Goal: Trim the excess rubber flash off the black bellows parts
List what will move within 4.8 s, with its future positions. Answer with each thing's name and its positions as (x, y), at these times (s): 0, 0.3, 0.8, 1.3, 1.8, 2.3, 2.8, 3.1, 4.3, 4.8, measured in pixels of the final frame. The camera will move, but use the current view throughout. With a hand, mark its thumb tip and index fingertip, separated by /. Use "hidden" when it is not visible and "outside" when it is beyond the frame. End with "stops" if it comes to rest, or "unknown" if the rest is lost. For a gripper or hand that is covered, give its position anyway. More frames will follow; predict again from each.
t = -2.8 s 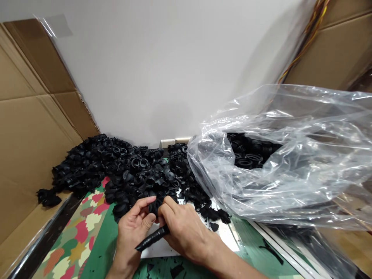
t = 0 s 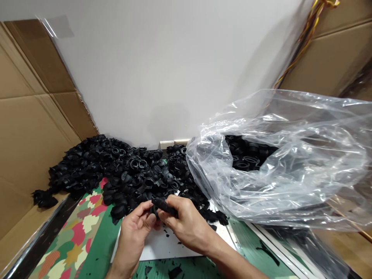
black-handled trimming tool: (167, 208) (161, 215) (183, 185) (164, 211) (169, 200) (175, 199) (159, 219) (164, 205) (158, 216) (185, 183)
left hand: (159, 215)/(159, 204) (161, 216)/(156, 204) (155, 211)/(157, 204) (158, 213)/(158, 203) (156, 215)/(156, 205) (153, 211)/(153, 201) (154, 216)/(153, 203) (158, 217)/(158, 206) (157, 217)/(157, 206) (151, 209)/(151, 200)
right hand: (162, 213)/(161, 227) (168, 220)/(163, 222) (177, 190)/(179, 197) (164, 216)/(161, 224) (173, 206)/(171, 204) (168, 205)/(171, 212) (168, 223)/(161, 223) (171, 211)/(168, 210) (166, 222)/(163, 221) (180, 184)/(184, 192)

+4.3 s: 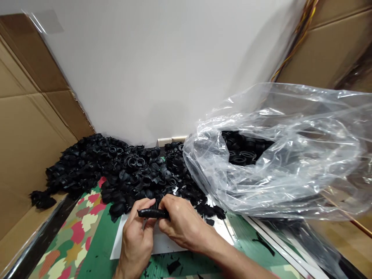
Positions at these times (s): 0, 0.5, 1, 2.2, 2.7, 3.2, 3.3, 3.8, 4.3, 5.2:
black rubber bellows part: (154, 208) (149, 206) (151, 206) (146, 206) (146, 205) (148, 203) (150, 202) (158, 199) (160, 200) (160, 204)
black-handled trimming tool: (156, 213) (182, 180) (170, 193) (173, 190) (174, 188) (190, 177) (192, 177) (185, 188) (186, 188) (188, 187)
left hand: (155, 214)/(155, 203) (148, 207)/(149, 198) (148, 207)/(148, 198) (143, 205)/(145, 196) (144, 206)/(146, 196) (145, 204)/(146, 194) (145, 201)/(148, 192) (156, 199)/(155, 189) (159, 200)/(158, 192) (155, 203)/(157, 194)
right hand: (164, 219)/(161, 218) (177, 181)/(181, 189) (164, 196)/(166, 204) (166, 192)/(170, 200) (163, 189)/(165, 200) (180, 175)/(174, 194) (179, 175)/(176, 192) (163, 194)/(166, 192) (163, 192)/(166, 193) (166, 193)/(167, 194)

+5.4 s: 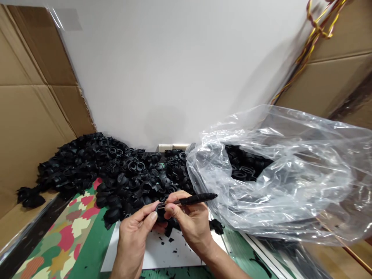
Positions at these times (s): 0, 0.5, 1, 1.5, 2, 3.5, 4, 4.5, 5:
black rubber bellows part: (161, 212) (161, 214) (164, 216) (165, 218) (165, 216) (169, 220) (167, 220) (168, 220) (163, 207)
black-handled trimming tool: (191, 200) (186, 211) (199, 186) (175, 203) (180, 197) (177, 199) (175, 201) (175, 201) (179, 198)
left hand: (157, 212)/(156, 203) (159, 213)/(158, 204) (161, 213)/(164, 206) (163, 215)/(162, 207) (160, 212)/(162, 205) (156, 214)/(161, 221) (157, 218)/(163, 222) (159, 214)/(163, 227) (162, 216)/(161, 200)
right hand: (167, 204)/(169, 205) (164, 210)/(162, 215) (184, 188)/(181, 193) (164, 210)/(168, 211) (165, 209)/(168, 208) (170, 212)/(168, 218) (170, 213)/(175, 219) (168, 209)/(172, 219) (165, 199)/(158, 207)

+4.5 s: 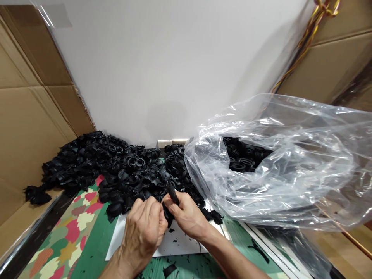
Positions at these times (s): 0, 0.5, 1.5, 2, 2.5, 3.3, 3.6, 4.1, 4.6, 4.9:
black rubber bellows part: (167, 212) (161, 201) (156, 203) (155, 206) (157, 203) (156, 203) (154, 205) (153, 205) (153, 208) (152, 208)
black-handled trimming tool: (173, 195) (176, 191) (179, 189) (171, 196) (175, 194) (176, 193) (175, 195) (183, 187) (188, 188) (184, 191)
left hand: (157, 207)/(161, 219) (160, 209)/(160, 194) (154, 208)/(151, 197) (157, 211)/(157, 195) (154, 209)/(153, 197) (156, 209)/(157, 197) (155, 209)/(153, 200) (151, 207)/(153, 204) stops
right hand: (166, 202)/(170, 211) (162, 192)/(157, 200) (163, 191)/(165, 195) (155, 202)/(159, 206) (158, 198)/(166, 206) (160, 197)/(167, 205) (158, 199)/(165, 207) (170, 187)/(165, 191) (171, 189)/(172, 196) (164, 200)/(166, 196)

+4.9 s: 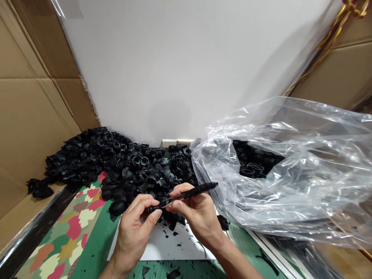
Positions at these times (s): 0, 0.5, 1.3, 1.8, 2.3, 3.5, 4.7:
black rubber bellows part: (156, 208) (156, 209) (158, 209) (157, 211) (157, 212) (159, 210) (162, 215)
black-handled trimming tool: (192, 193) (189, 199) (201, 191) (193, 199) (193, 203) (200, 190) (197, 207)
left hand: (157, 209)/(159, 207) (159, 209)/(160, 207) (159, 211)/(160, 209) (159, 211)/(160, 210) (163, 211)/(162, 209) (161, 212)/(162, 209) (165, 215)/(166, 213)
right hand: (171, 202)/(172, 197) (168, 205)/(168, 206) (181, 194)/(180, 196) (172, 204)/(171, 206) (171, 207)/(170, 208) (180, 194)/(180, 195) (179, 201)/(174, 206)

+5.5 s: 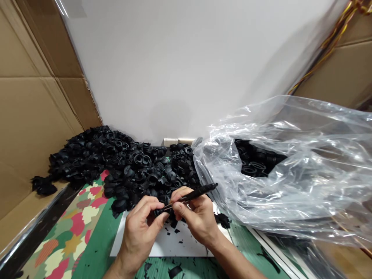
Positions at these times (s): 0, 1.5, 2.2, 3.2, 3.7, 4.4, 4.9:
black rubber bellows part: (160, 212) (161, 212) (161, 211) (162, 205) (159, 203) (162, 204) (162, 205)
black-handled trimming tool: (192, 195) (188, 196) (199, 182) (176, 196) (176, 195) (182, 193) (181, 194)
left hand: (165, 211)/(165, 210) (165, 211)/(165, 211) (164, 212)/(164, 210) (165, 208)/(158, 200) (157, 193)/(157, 198) (161, 208)/(160, 196) (159, 207)/(159, 197)
right hand: (175, 202)/(173, 204) (170, 203)/(172, 207) (184, 186)/(183, 191) (165, 197)/(172, 209) (161, 208)/(166, 210) (169, 201)/(176, 207) (170, 201)/(176, 205)

